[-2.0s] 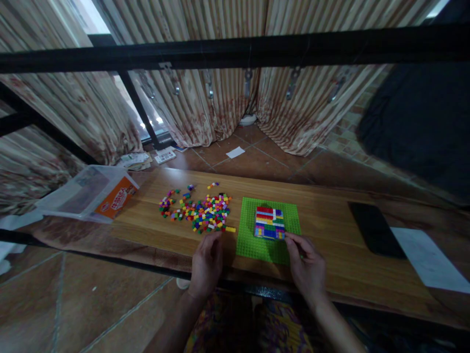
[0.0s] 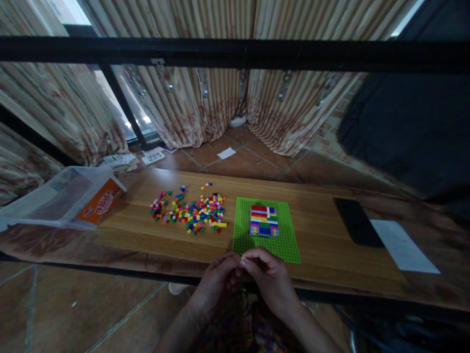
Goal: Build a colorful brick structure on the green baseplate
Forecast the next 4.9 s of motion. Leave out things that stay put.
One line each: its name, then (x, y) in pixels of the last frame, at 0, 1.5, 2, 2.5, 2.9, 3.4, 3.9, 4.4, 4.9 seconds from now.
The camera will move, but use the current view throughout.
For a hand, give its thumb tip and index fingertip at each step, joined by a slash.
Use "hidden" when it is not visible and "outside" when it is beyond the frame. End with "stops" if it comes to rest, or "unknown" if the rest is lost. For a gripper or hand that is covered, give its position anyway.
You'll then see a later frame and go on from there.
small white brick: (243, 261) (273, 212) (273, 212) (273, 210) (272, 209) (272, 209) (274, 209) (274, 209) hidden
small white brick: hidden hidden hidden hidden hidden hidden (252, 244) (269, 241) (274, 216)
left hand: (243, 259)/(238, 272) (240, 243)/(237, 254) (240, 243)/(237, 255) (240, 244)/(238, 254) (241, 243)/(237, 254) (241, 244)/(237, 255) (255, 243)/(254, 251) (266, 244)/(267, 254) (250, 245)/(251, 249)
right hand: (243, 261)/(241, 266) (276, 214)/(270, 213) (276, 214)/(271, 216) (277, 213)/(274, 212) (273, 211)/(274, 211) (271, 211)/(273, 210) (270, 233)/(264, 230) (272, 244)/(267, 243) (274, 217)/(272, 218)

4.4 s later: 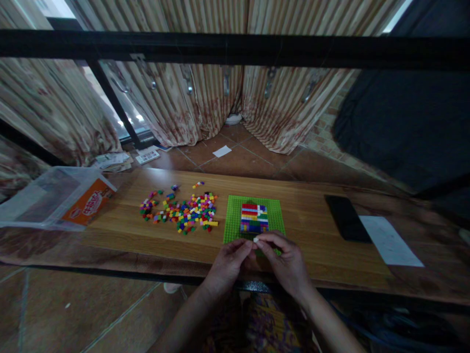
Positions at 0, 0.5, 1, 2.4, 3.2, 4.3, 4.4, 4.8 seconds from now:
small white brick: (256, 239) (263, 214) (262, 214) stops
small yellow brick: hidden hidden hidden hidden hidden (201, 230) (203, 234) (219, 238)
left hand: (253, 242)/(255, 252) (238, 244)/(240, 247) (236, 247)/(236, 248) (193, 242)/(195, 242) (188, 237)/(193, 225) (194, 230)/(198, 237) (199, 231)/(201, 242) (218, 237)/(218, 250)
right hand: (260, 242)/(255, 242) (264, 215)/(262, 216) (263, 214)/(262, 217) (260, 210)/(263, 215) (209, 224)/(207, 223) (201, 234)/(194, 227) (204, 238)/(195, 231) (216, 240)/(216, 241)

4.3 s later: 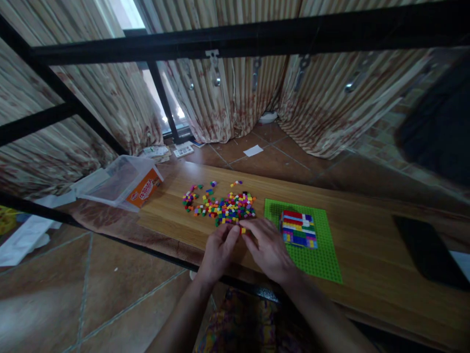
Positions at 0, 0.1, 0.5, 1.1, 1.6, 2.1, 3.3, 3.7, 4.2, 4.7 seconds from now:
small yellow brick: (243, 230) (246, 235) (266, 243) (324, 226) (311, 223) stops
left hand: (237, 229)/(239, 237) (244, 232)/(243, 243) (267, 242)/(264, 256) (267, 239)/(263, 249) (263, 241)/(258, 254) (260, 241)/(254, 254) (236, 234)/(237, 233) (234, 233)/(235, 223) (235, 238)/(237, 236) (236, 241)/(240, 238)
right hand: (245, 234)/(237, 226) (248, 240)/(240, 231) (265, 245)/(262, 246) (323, 226)/(319, 225) (312, 221)/(308, 220) (312, 218)/(310, 220) (268, 249)/(263, 251) (256, 251)/(249, 252) (343, 277)/(340, 269) (344, 278)/(339, 268)

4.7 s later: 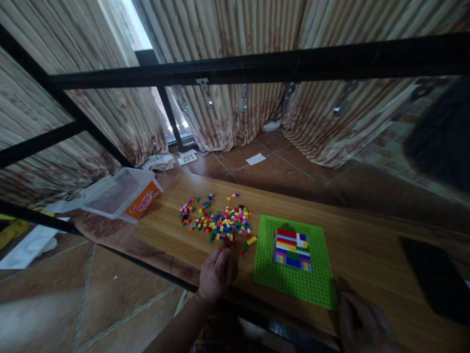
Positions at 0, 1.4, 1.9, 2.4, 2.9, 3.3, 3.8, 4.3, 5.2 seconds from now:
left hand: (230, 259)/(234, 257) (237, 230)/(236, 227) (214, 212)/(216, 207) (193, 212)/(194, 207) (204, 207)/(205, 199) (207, 208)/(208, 204) (241, 210)/(241, 204) (282, 232)/(281, 228) (278, 233)/(275, 231)
right hand: (344, 307)/(339, 295) (349, 290)/(341, 284) (338, 231)/(337, 228) (335, 229)/(338, 226) (318, 233)/(319, 230) (313, 233)/(316, 231) (299, 236)/(299, 233) (283, 235)/(281, 233) (280, 233)/(278, 233)

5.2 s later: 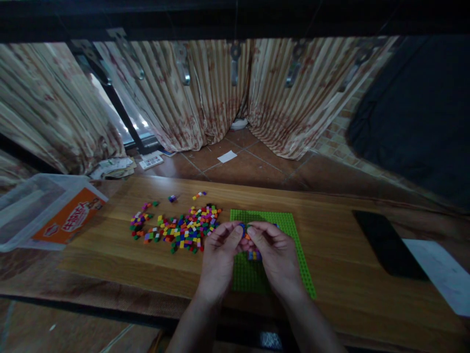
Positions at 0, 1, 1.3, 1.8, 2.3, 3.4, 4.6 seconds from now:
small blue brick: (243, 227) (192, 234) (210, 231) (228, 237) (289, 228) (279, 226) (281, 225)
small green brick: (250, 227) (224, 240) hidden hidden hidden hidden hidden
left hand: (245, 228)/(243, 228) (203, 235)/(205, 224) (215, 233)/(216, 223) (230, 239)/(229, 230) (238, 237)/(237, 233) (254, 246)/(252, 233) (260, 249)/(258, 234)
right hand: (248, 229)/(247, 229) (231, 245)/(221, 241) (229, 240)/(220, 235) (227, 244)/(221, 231) (289, 233)/(287, 224) (281, 228)/(277, 222) (283, 226)/(279, 226)

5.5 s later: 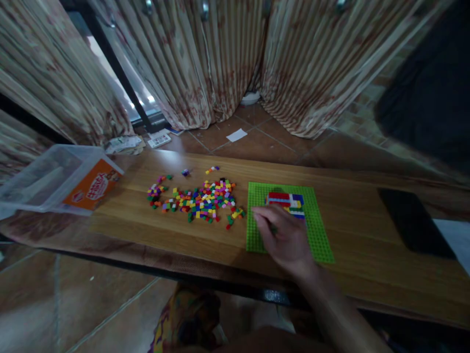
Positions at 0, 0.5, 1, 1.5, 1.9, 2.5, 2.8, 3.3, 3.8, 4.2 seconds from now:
small red brick: (228, 227) (237, 218) (247, 206) (308, 205) (304, 204) (302, 203) (302, 202) hidden hidden hidden
right hand: (261, 216)/(249, 214) (232, 227)/(224, 230) (254, 209)/(247, 209) (309, 207)/(308, 205) (303, 205)/(303, 203) (300, 203)/(300, 204) (304, 203)/(304, 201) (301, 198)/(300, 201) (317, 190)/(314, 196) (316, 192)/(314, 193)

